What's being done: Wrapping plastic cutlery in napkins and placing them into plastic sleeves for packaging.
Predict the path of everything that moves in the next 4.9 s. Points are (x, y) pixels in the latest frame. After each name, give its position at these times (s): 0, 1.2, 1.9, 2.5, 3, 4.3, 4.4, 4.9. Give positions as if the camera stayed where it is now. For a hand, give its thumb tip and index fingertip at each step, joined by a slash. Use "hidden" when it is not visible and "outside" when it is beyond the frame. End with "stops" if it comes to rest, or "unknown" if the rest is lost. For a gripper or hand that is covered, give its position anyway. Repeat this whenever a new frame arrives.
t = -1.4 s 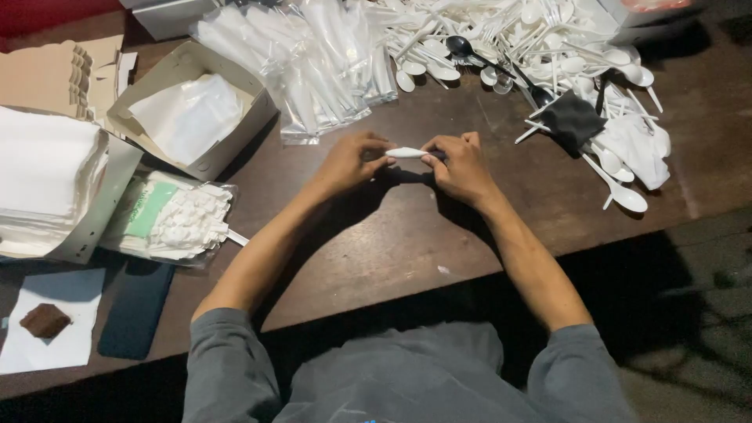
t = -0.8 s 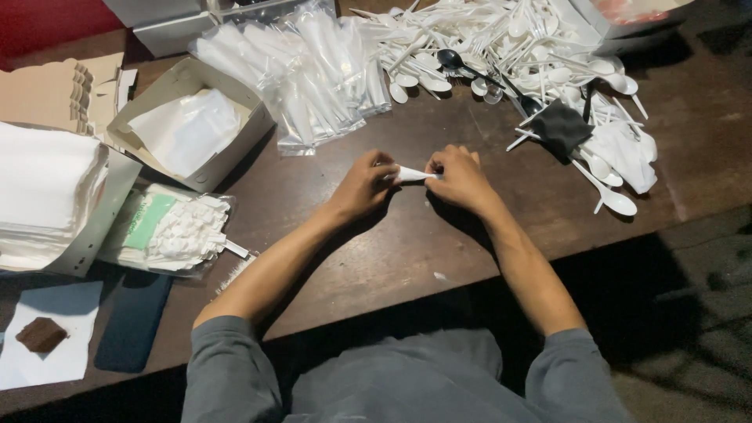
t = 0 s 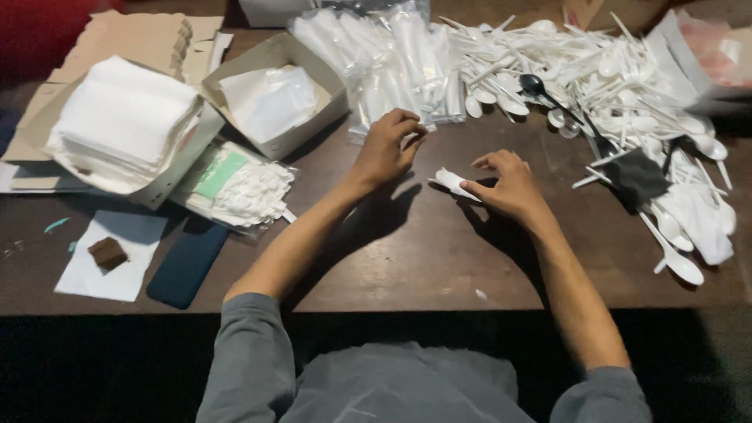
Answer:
napkin-wrapped white plastic cutlery: (463, 188) (479, 187) stops
clear plastic sleeve: hidden (181, 69) (186, 76) (369, 59) (482, 59) (477, 91) (472, 96) (472, 96)
left hand: (425, 139)/(425, 133) (257, 121)/(239, 99) (264, 113)/(259, 107) (358, 97)/(375, 95) (436, 118)/(478, 97) (435, 139)/(435, 130) (456, 160)/(450, 147) (457, 182)/(452, 164)
right hand: (463, 184)/(475, 166) (288, 107)/(284, 96) (284, 81)/(277, 43) (432, 76)/(451, 40) (460, 121)/(467, 74) (476, 142)/(481, 133) (477, 158)/(482, 156) (466, 181)/(467, 172)

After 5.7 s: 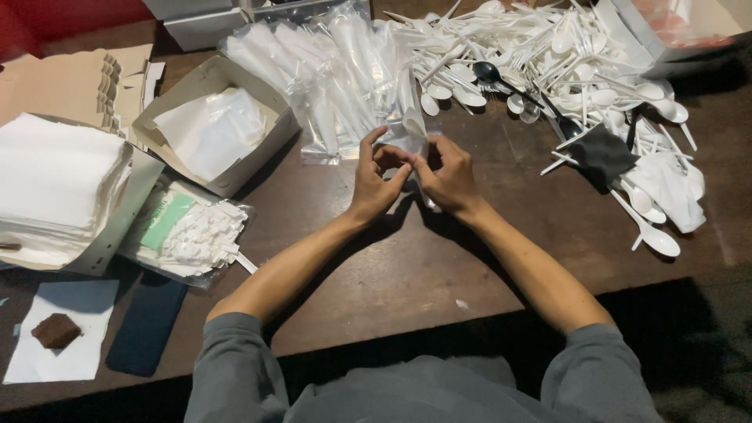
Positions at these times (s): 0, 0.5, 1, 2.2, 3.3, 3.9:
napkin-wrapped white plastic cutlery: (419, 159) (416, 150) (420, 152) (414, 179) (421, 181) (421, 181)
clear plastic sleeve: (388, 133) (388, 133) (388, 133) (398, 146) (423, 148) (411, 169)
left hand: (410, 166)/(381, 124) (410, 163)/(410, 152) (409, 167)/(413, 157) (351, 140)/(338, 120) (418, 129)/(418, 104) (427, 139)/(427, 116)
right hand: (408, 154)/(419, 149) (409, 151)/(427, 147) (407, 151)/(425, 152) (439, 166)/(431, 154) (436, 120)/(434, 133) (447, 122)/(446, 127)

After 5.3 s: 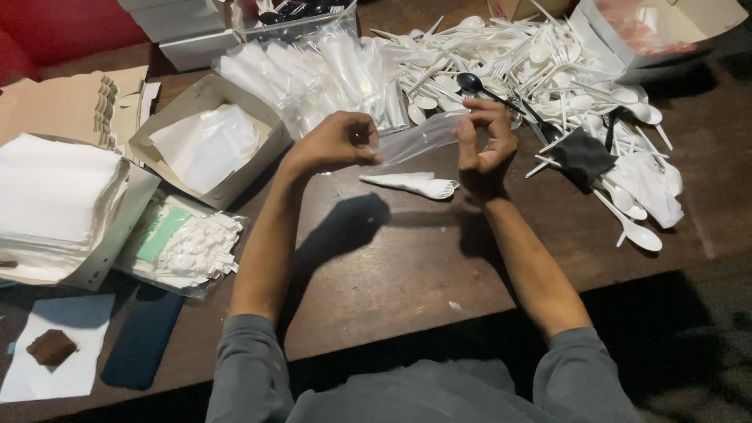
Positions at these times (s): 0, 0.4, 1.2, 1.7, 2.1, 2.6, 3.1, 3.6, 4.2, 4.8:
napkin-wrapped white plastic cutlery: (411, 183) (411, 183) (408, 183) (409, 180) (427, 133) (434, 137) (419, 143) (414, 166) (402, 156) (381, 197)
clear plastic sleeve: (414, 142) (399, 146) (371, 159) (370, 161) (354, 152) (343, 155) (343, 156) (364, 183) (373, 177) (379, 196)
left hand: (377, 161)/(377, 147) (373, 163)/(367, 135) (393, 155)/(392, 135) (391, 156)/(391, 136) (377, 154)/(377, 135) (362, 159)/(362, 136) (367, 160)/(365, 142) (404, 179)/(404, 170) (406, 169)/(404, 157) (405, 159)/(405, 156)
right hand: (462, 115)/(464, 126) (461, 116)/(460, 125) (425, 175)/(435, 158) (421, 185)/(435, 179) (450, 142)/(456, 139) (460, 141)/(465, 138) (455, 145)/(457, 142) (429, 166)/(430, 163) (421, 156)/(423, 146) (414, 166)/(417, 154)

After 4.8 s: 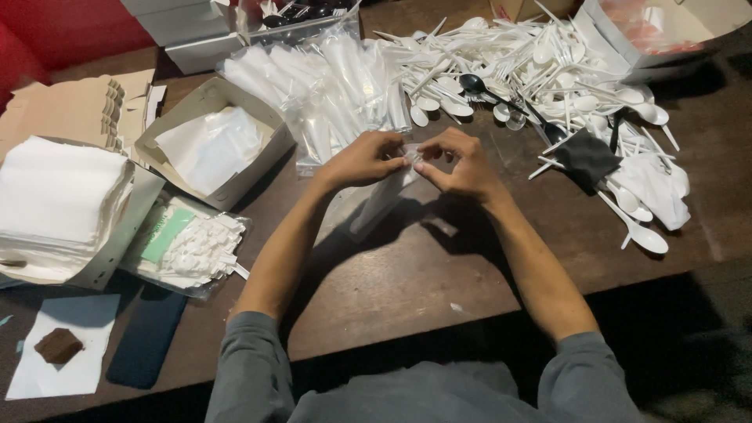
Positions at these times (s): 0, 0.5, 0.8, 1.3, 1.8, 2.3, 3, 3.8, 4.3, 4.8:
napkin-wrapped white plastic cutlery: (383, 197) (411, 199) (413, 201) (423, 201) (423, 175) (396, 169) (399, 180) (420, 181) stops
clear plastic sleeve: (381, 196) (407, 202) (410, 203) (423, 201) (423, 179) (394, 172) (399, 183) (421, 184) stops
paper-wrapped toothpick: (241, 271) (241, 271) (241, 271) (241, 271) (241, 271) (241, 271) (235, 273) (228, 274) (263, 221) (335, 177)
left hand: (408, 160)/(407, 157) (426, 160)/(422, 151) (422, 146)/(419, 144) (424, 143)/(425, 136) (411, 126)/(403, 119) (365, 151)/(369, 140) (343, 159)/(336, 153) (201, 232)/(204, 224) (190, 216)/(191, 211) (327, 177)/(326, 173)
right hand: (416, 167)/(419, 154) (431, 150)/(438, 121) (425, 155)/(439, 114) (423, 159)/(427, 119) (416, 147)/(425, 127) (410, 177)/(403, 164) (400, 171)/(394, 166) (227, 286)/(224, 252) (288, 219)/(283, 214) (346, 177)/(348, 178)

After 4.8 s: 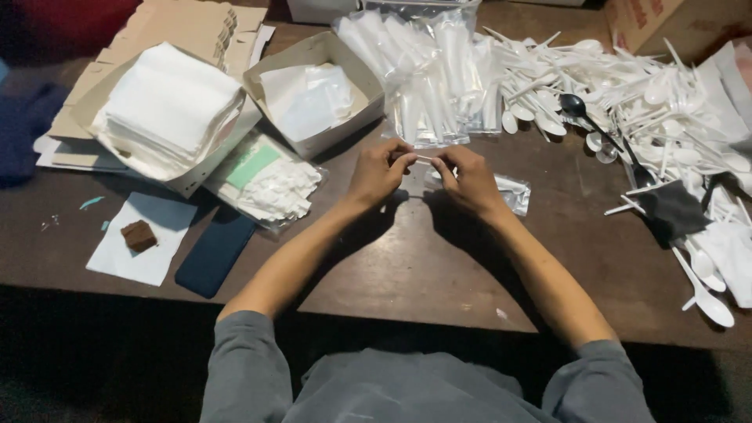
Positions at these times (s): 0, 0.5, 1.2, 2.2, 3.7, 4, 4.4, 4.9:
napkin-wrapped white plastic cutlery: (496, 190) (470, 179) (466, 182) (457, 183) (445, 183) (454, 177) (448, 179) (444, 180)
clear plastic sleeve: (496, 193) (470, 181) (466, 183) (457, 184) (445, 184) (454, 178) (448, 179) (444, 180)
paper-wrapped toothpick: (423, 157) (424, 162) (427, 164) (429, 173) (431, 170) (436, 161) (435, 162) hidden
left hand: (416, 155)/(416, 151) (411, 156)/(410, 156) (409, 159)/(410, 159) (422, 169)/(420, 167) (424, 168)/(426, 156) (432, 168)/(428, 150) (435, 170)/(428, 164) (438, 167)/(435, 167)
right hand: (431, 160)/(432, 162) (448, 184)/(454, 165) (454, 175)/(457, 169) (444, 176)/(444, 172) (441, 183)/(438, 174) (446, 172)/(443, 165) (445, 173)/(441, 164) (438, 173)/(436, 166)

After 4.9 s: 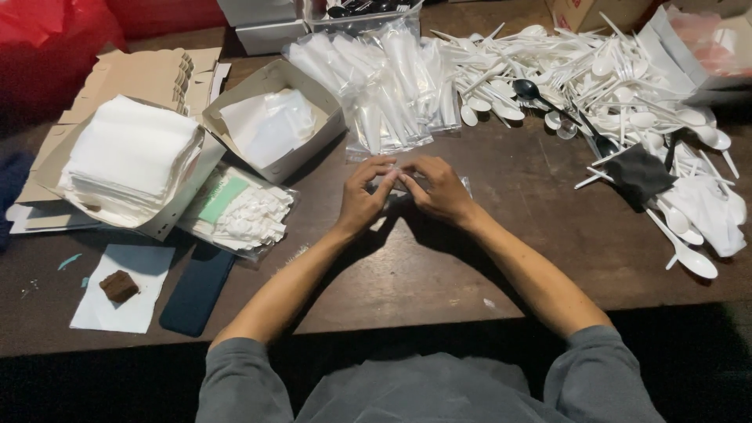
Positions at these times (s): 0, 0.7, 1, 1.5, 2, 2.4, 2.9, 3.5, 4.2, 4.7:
napkin-wrapped white plastic cutlery: (414, 184) (415, 180) (403, 181) (417, 176) (419, 187) (413, 192) (408, 182) (408, 201) (405, 182) (396, 180)
clear plastic sleeve: (414, 184) (415, 180) (403, 181) (417, 176) (419, 187) (414, 188) (410, 178) (408, 200) (407, 178) (398, 178)
left hand: (399, 173)/(397, 174) (392, 166)/(387, 160) (379, 153)/(378, 148) (419, 144)/(404, 118) (429, 170)/(419, 149) (428, 179)/(421, 157) (416, 187)/(418, 163) (422, 191)/(419, 162) (413, 189)/(411, 176) (400, 191)/(400, 178)
right hand: (401, 179)/(399, 172) (397, 176)/(399, 160) (403, 173)/(407, 139) (431, 146)/(448, 114) (441, 141)/(442, 137) (431, 146)/(437, 143) (443, 135)/(443, 153) (426, 146)/(431, 160) (444, 136)/(449, 149) (436, 157)/(434, 159)

